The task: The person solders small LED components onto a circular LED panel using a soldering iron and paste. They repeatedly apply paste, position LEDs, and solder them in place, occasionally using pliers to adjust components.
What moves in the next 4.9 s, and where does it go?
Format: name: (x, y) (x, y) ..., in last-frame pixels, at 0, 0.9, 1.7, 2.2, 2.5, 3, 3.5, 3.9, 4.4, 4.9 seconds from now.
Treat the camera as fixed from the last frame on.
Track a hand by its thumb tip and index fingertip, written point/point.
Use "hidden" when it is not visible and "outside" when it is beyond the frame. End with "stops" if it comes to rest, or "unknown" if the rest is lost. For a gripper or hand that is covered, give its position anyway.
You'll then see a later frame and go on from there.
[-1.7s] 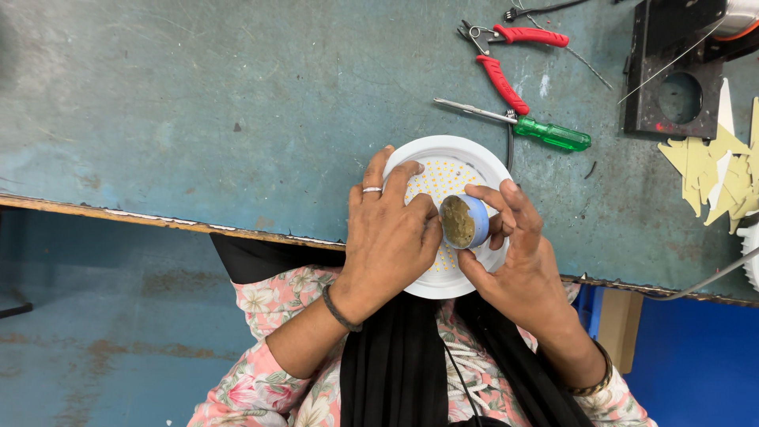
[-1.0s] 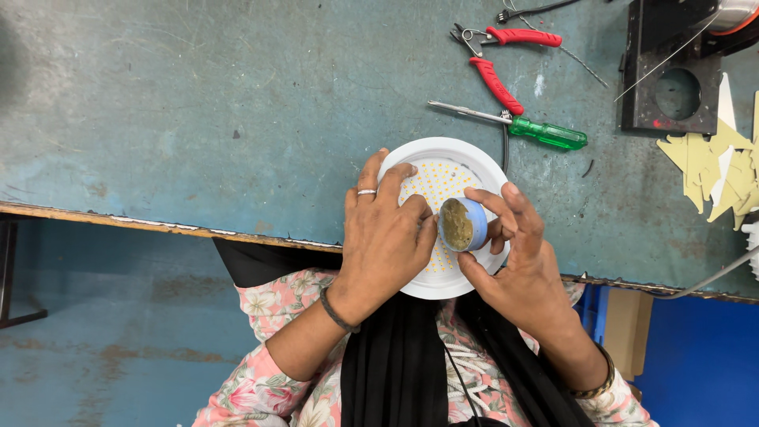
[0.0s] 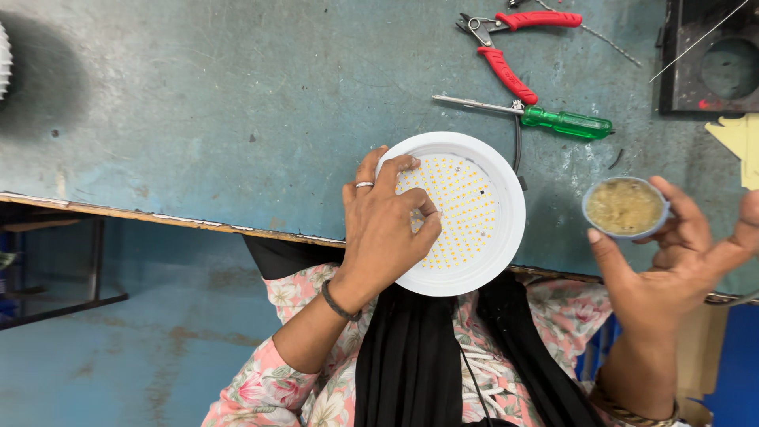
small blue cup of flux paste: (625, 208) (608, 200) stops
blue-handled soldering iron: hidden hidden hidden hidden hidden hidden hidden (719, 260) (569, 261) (559, 260)
right hand: (596, 238)/(730, 214) (577, 222)/(689, 184) (579, 224)/(682, 184) (577, 223)/(681, 184) (593, 228)/(692, 198) outside outside (683, 256)/(698, 251) (543, 244)/(561, 243) (529, 244)/(546, 246)

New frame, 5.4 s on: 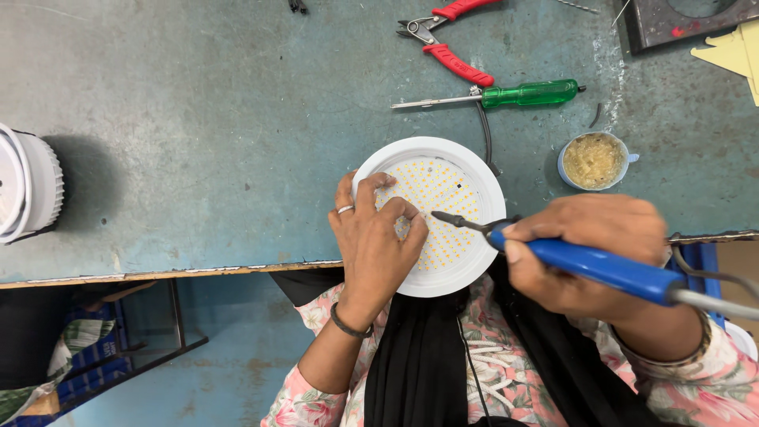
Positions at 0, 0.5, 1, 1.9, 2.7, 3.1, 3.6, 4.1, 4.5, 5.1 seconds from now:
blue-handled soldering iron: (543, 248) (554, 245) (523, 236) (574, 227) (507, 146) (521, 155) (514, 140) (512, 145) (505, 152) (493, 130)
left hand: (419, 220)/(411, 216) (415, 220)/(408, 217) (413, 218)/(408, 217) (413, 218)/(407, 217) (411, 240)/(412, 223) (409, 233)/(420, 225) (421, 240)/(422, 229) (417, 242)/(412, 239) (412, 240)/(406, 238) (412, 231)/(407, 228)
right hand: (507, 239)/(524, 235) (527, 231)/(544, 231) (492, 230)/(508, 226) (547, 215)/(566, 207) (492, 218)/(500, 175) (479, 231)/(511, 183) (492, 213)/(506, 168) (482, 216)/(498, 179) (484, 213)/(487, 191) (471, 201)/(478, 171)

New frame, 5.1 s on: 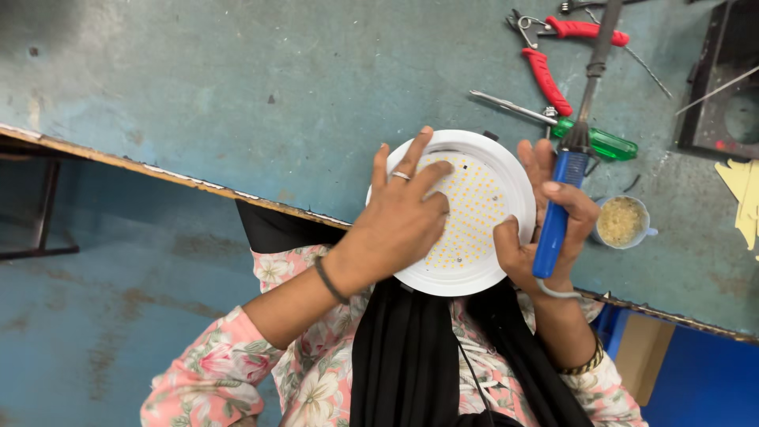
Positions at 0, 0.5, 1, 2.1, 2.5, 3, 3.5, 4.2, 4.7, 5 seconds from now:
blue-handled soldering iron: (572, 160) (562, 162) (562, 163) (561, 159) (555, 159) (559, 160) (558, 160) (742, 257) (716, 238) (703, 227)
right hand: (507, 216)/(547, 192) (509, 212)/(538, 185) (510, 212)/(540, 188) (513, 209)/(540, 182) (510, 208)/(533, 184) (514, 209)/(537, 183) (514, 209)/(537, 182) (635, 260)/(712, 264) (582, 257)/(687, 245) (588, 238)/(677, 231)

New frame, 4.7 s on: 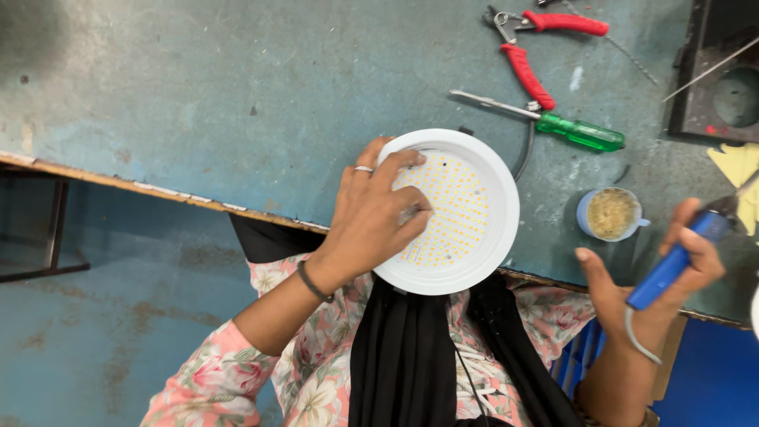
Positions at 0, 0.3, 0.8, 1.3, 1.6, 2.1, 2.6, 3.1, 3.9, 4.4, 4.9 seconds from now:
round white LED light panel: (438, 211) (430, 214) (451, 217) (445, 218) (452, 218) stops
small blue cup of flux paste: (610, 213) (613, 208) (544, 205) (556, 193) (595, 198) (487, 221) (479, 222) (477, 228) (612, 214) (628, 205) (628, 205)
blue-handled soldering iron: (708, 225) (696, 215) (717, 202) (640, 170) (699, 182) (548, 181) (538, 183) (534, 189) (735, 205) (708, 227) (595, 291)
left hand: (424, 216)/(419, 210) (422, 219)/(420, 211) (439, 221)/(436, 214) (439, 221)/(437, 213) (438, 220)/(437, 213) (442, 219)/(437, 211) (442, 222)/(438, 209) (442, 223)/(440, 210) (438, 217)/(435, 215) stops
right hand: (575, 251)/(678, 235) (581, 232)/(669, 220) (568, 244)/(681, 228) (533, 229)/(611, 190) (556, 222)/(673, 200) (472, 249)/(519, 209) (468, 252)/(512, 212) (465, 255)/(510, 216) (577, 237)/(696, 235) (649, 246)/(712, 231) (610, 292)/(637, 283)

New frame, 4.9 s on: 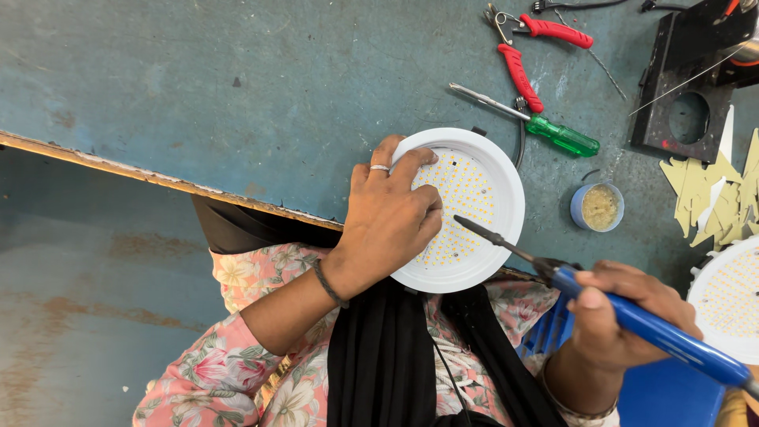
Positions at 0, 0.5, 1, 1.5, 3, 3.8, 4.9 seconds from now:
round white LED light panel: (445, 210) (445, 210) (445, 210) (444, 211) (414, 220) (468, 200) (459, 208)
blue-handled soldering iron: (576, 285) (554, 276) (566, 278) (553, 274) (509, 159) (598, 130) (549, 164)
left hand: (433, 210)/(428, 208) (433, 211)/(429, 208) (433, 212)/(427, 208) (431, 213)/(426, 210) (403, 204)/(421, 198) (425, 208)/(443, 191) (445, 216)/(446, 209)
right hand: (591, 285)/(614, 278) (556, 269)/(564, 259) (571, 270)/(581, 266) (550, 263)/(569, 270) (475, 208)/(501, 185) (519, 178)/(583, 149) (506, 221)/(542, 188)

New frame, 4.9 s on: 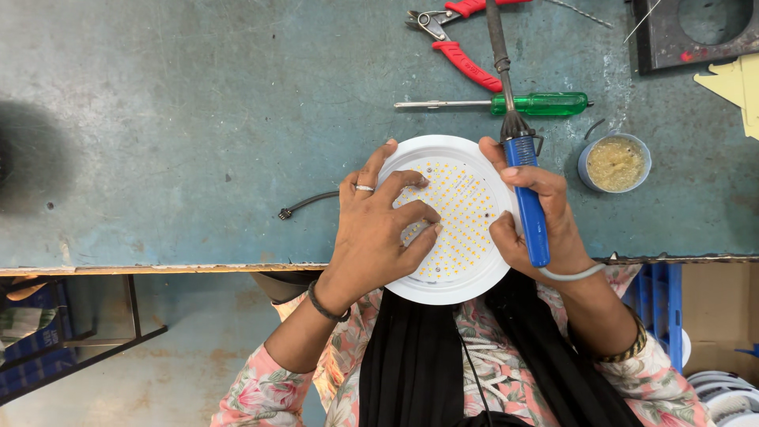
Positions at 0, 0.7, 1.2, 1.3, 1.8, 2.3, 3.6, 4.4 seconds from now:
small blue cup of flux paste: (614, 164) (614, 164) (614, 164) (614, 164) (614, 164) (615, 174) (474, 237) (625, 190)
blue-handled soldering iron: (518, 145) (518, 144) (723, 151) (752, 156) (725, 143) (732, 139) (514, 194) outside
right hand: (500, 214)/(510, 177) (500, 212)/(511, 175) (601, 200)/(685, 180) (627, 198)/(723, 182) (589, 191)/(693, 159) (571, 203)/(700, 156) (477, 264)/(489, 228) (601, 226)/(716, 207)

